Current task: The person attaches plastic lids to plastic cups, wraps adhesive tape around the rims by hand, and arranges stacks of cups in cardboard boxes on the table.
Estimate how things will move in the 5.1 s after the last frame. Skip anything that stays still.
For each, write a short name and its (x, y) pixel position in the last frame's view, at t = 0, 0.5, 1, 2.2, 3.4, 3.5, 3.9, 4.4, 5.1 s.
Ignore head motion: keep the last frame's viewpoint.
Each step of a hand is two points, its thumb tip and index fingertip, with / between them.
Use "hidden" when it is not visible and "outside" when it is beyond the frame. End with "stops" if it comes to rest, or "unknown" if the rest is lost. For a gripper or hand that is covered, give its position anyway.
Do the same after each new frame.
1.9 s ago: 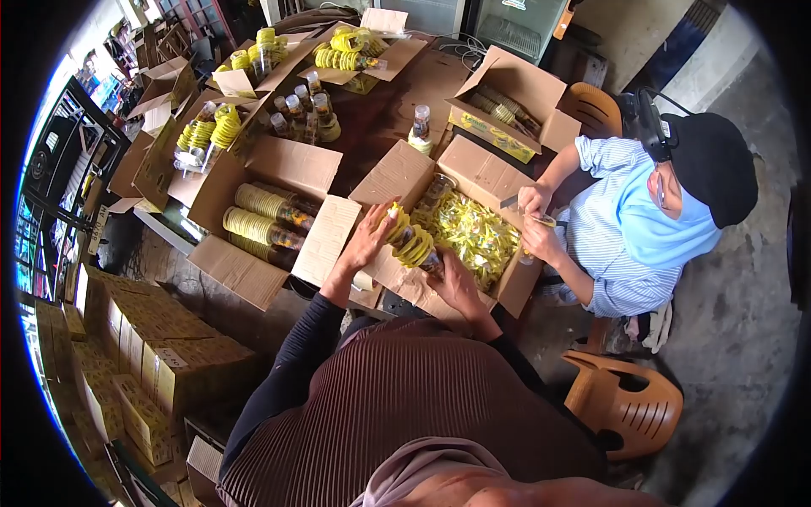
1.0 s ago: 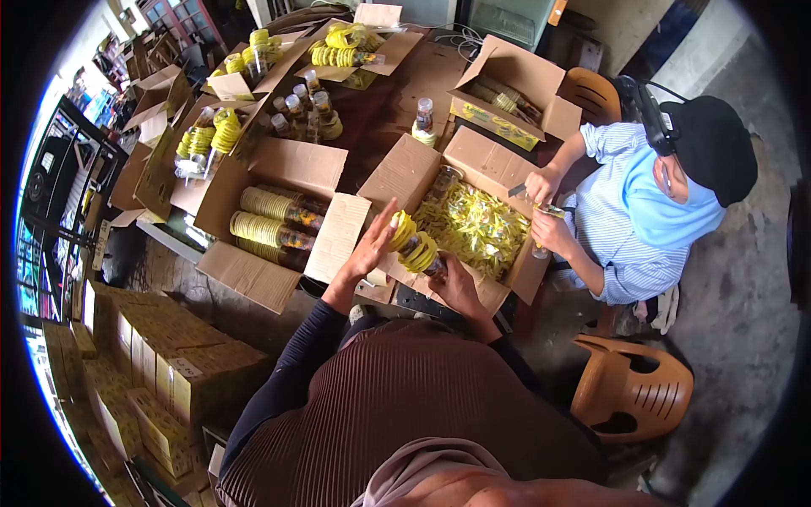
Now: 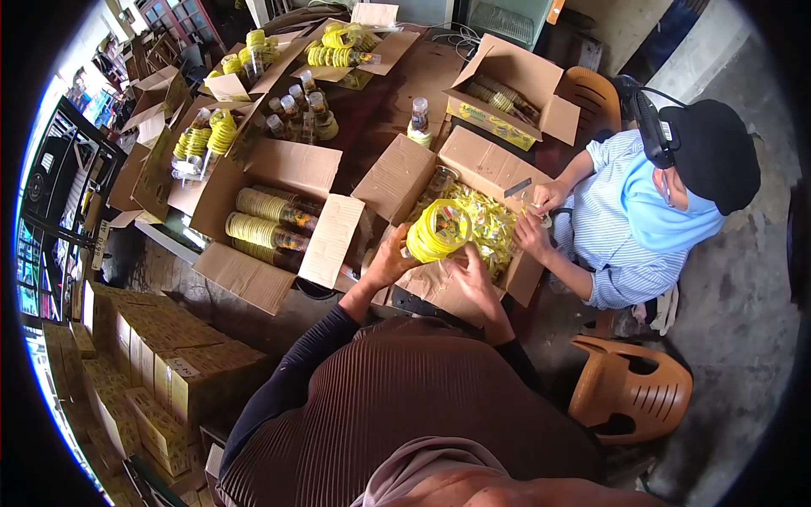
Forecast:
stack of yellow-rimmed plastic cups: (438, 232) (455, 236) (400, 215) (400, 215) (398, 212) (401, 216) (420, 225) (411, 239) (420, 227)
clear plastic cup: (442, 180) (442, 180) hidden (375, 243) (320, 192) stops
clear plastic cup with yellow rim: hidden hidden hidden hidden hidden hidden hidden (406, 236) (381, 279)
left hand: (429, 256)/(420, 222) (450, 262)/(438, 204) (405, 249)/(375, 213) (364, 261)/(357, 227) (315, 203)/(299, 176) (318, 207)/(307, 181) (388, 242)/(386, 204) (411, 245)/(417, 207) (377, 308)/(405, 261)
right hand: (446, 259)/(453, 236) (471, 231)/(473, 219) (436, 175)/(442, 164) (393, 238)/(393, 230) (396, 209)/(405, 195) (405, 209)/(411, 197) (427, 216)/(434, 208) (417, 233)/(432, 221) (386, 271)/(390, 266)

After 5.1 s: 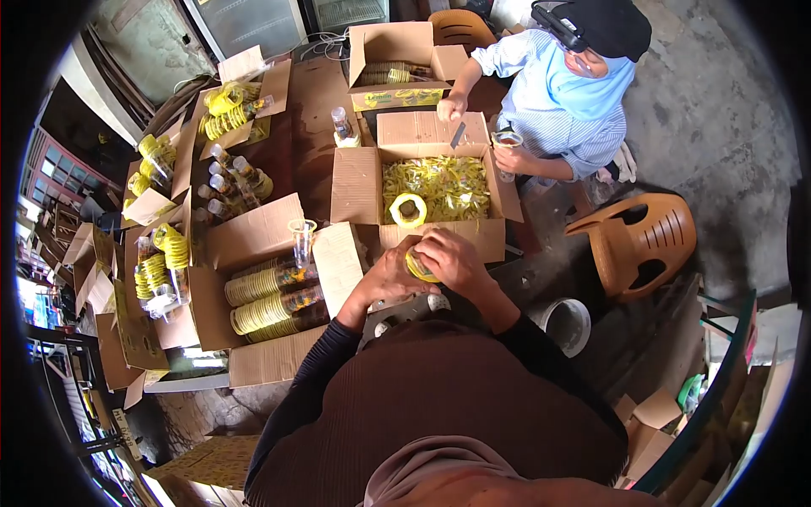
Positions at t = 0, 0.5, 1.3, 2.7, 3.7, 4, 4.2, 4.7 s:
clear plastic cup with yellow rim: (421, 264) (428, 263) (451, 251) (489, 241) (600, 331) (603, 373) stops
left hand: (435, 289)/(427, 238) (438, 279)/(429, 246) (454, 265)/(451, 233) (514, 257)/(488, 213) (463, 356)/(458, 342) stops
right hand: (422, 253)/(423, 247) (426, 244)/(427, 239) (451, 236)/(455, 226) (491, 253)/(488, 233) (605, 344)/(611, 335) (611, 355)/(612, 349) (610, 361)/(612, 355) (613, 360)/(615, 356)

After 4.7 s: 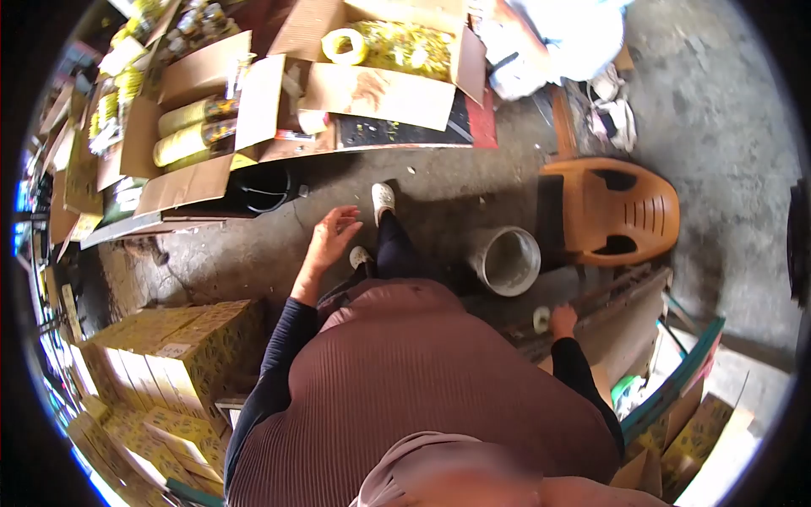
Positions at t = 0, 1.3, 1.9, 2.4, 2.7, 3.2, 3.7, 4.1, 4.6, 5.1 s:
clear plastic cup with yellow rim: (542, 319) (378, 105) (390, 80) (398, 65) (404, 57) (393, 41) (379, 43) (386, 49) (387, 57) (392, 63)
left hand: (357, 223)/(354, 206) (385, 130)/(385, 97) (386, 99)/(377, 77) (402, 79)/(398, 58) (395, 68)/(389, 46) (395, 48)/(379, 32) (386, 55)/(360, 27) (397, 71)/(372, 36) (392, 73)/(386, 58) (392, 64)/(382, 48)
right hand: (553, 311)/(557, 308) (411, 99)/(411, 86) (395, 65)/(397, 56) (400, 53)/(406, 48) (401, 37)/(404, 44) (423, 44)/(426, 55) (408, 34)/(410, 29) (385, 37)/(393, 28) (384, 48)/(388, 42) (392, 64)/(388, 59)

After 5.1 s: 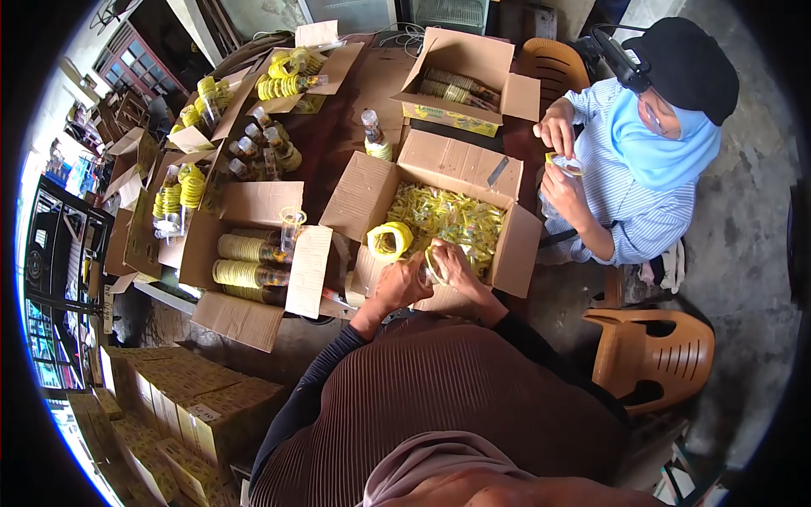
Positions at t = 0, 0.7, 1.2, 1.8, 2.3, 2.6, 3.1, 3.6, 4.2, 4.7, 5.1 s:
clear plastic cup with yellow rim: (431, 267) (434, 272) (435, 280) (438, 280) (417, 267) (415, 271) (401, 281) (408, 320) (346, 372) (335, 400) (340, 391)
left hand: (427, 280)/(420, 259) (438, 302)/(435, 255) (444, 302)/(443, 264) (440, 298)/(434, 261) (426, 286)/(410, 238) (422, 287)/(411, 240) (417, 292)/(400, 251) (417, 330)/(412, 293) (346, 390)/(352, 353) (335, 415)/(338, 390) (333, 405)/(325, 384)
right hand: (434, 259)/(432, 251) (433, 255)/(432, 249) (437, 265)/(439, 258) (444, 251)/(455, 251) (471, 244)/(476, 241) (468, 246)/(465, 234) (448, 257)/(447, 246) (411, 313)/(426, 299) (349, 364)/(355, 358) (338, 389)/(344, 388) (358, 377)/(356, 371)

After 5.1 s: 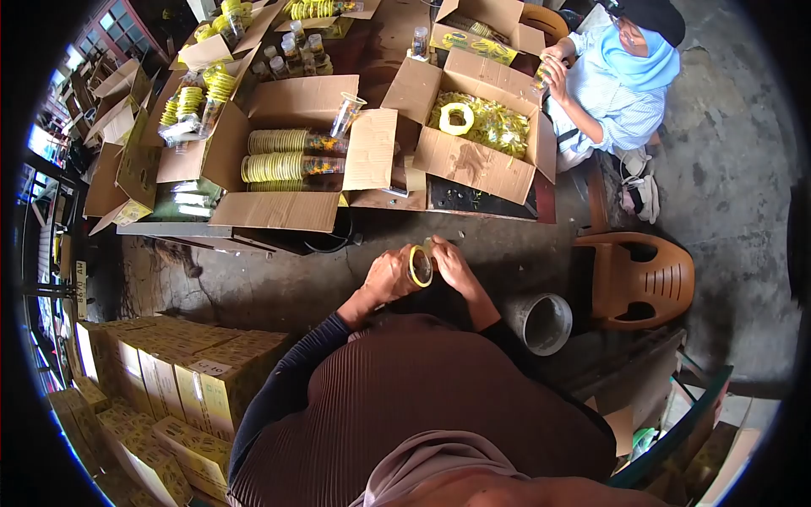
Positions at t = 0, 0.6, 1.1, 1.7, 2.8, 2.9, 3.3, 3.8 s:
clear plastic cup with yellow rim: (418, 265) (440, 253) (453, 212) (489, 150) (518, 126) (514, 136) (514, 143) (516, 131)
left hand: (419, 277)/(410, 251) (446, 272)/(447, 243) (466, 224)/(456, 199) (498, 167)/(489, 135) (523, 140)/(519, 112) (513, 151)/(511, 122) (511, 161)/(509, 122) (524, 144)/(515, 124)
right hand: (430, 252)/(428, 245) (455, 226)/(437, 227) (545, 202)/(533, 206) (514, 145)/(522, 131) (530, 122)/(528, 119) (528, 124)/(526, 122) (524, 129)/(524, 130) (529, 120)/(529, 121)

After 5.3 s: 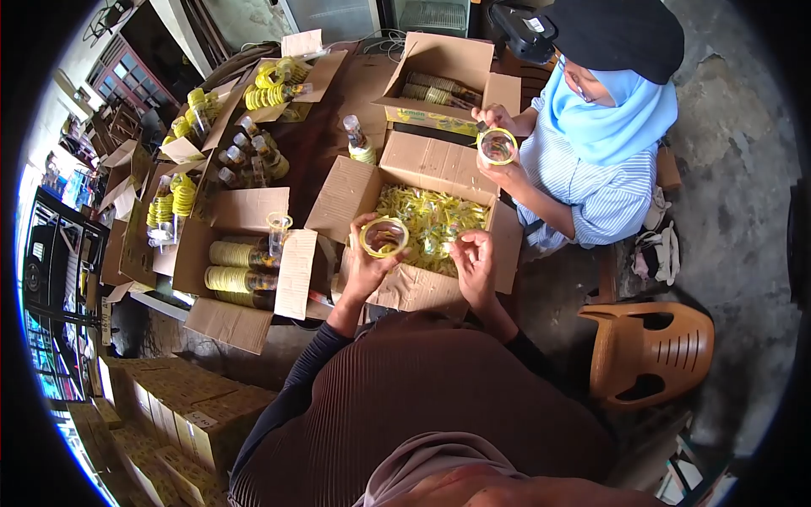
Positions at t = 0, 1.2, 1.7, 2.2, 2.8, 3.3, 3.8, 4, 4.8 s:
clear plastic cup with yellow rim: (384, 237) (425, 248) (429, 269) (419, 298) (381, 288) (381, 302) (369, 310) (356, 295) (393, 273)
small knife: hidden hidden hidden (476, 311) (459, 305) (402, 325) (398, 316) (381, 308) (422, 272)
left hand: (406, 248)/(377, 216) (426, 267)/(430, 258) (421, 269)/(422, 261) (404, 277)/(406, 272) (384, 298)/(387, 293) (389, 320)/(390, 317) (372, 328)/(377, 323) (359, 306)/(363, 298) (399, 287)/(404, 282)
right hand: (452, 243)/(460, 240) (450, 251)/(445, 250) (486, 315)/(492, 309) (484, 314)/(489, 310) (454, 315)/(459, 310) (408, 341)/(407, 337) (399, 328)/(401, 323) (385, 326)/(385, 320) (421, 272)/(424, 267)

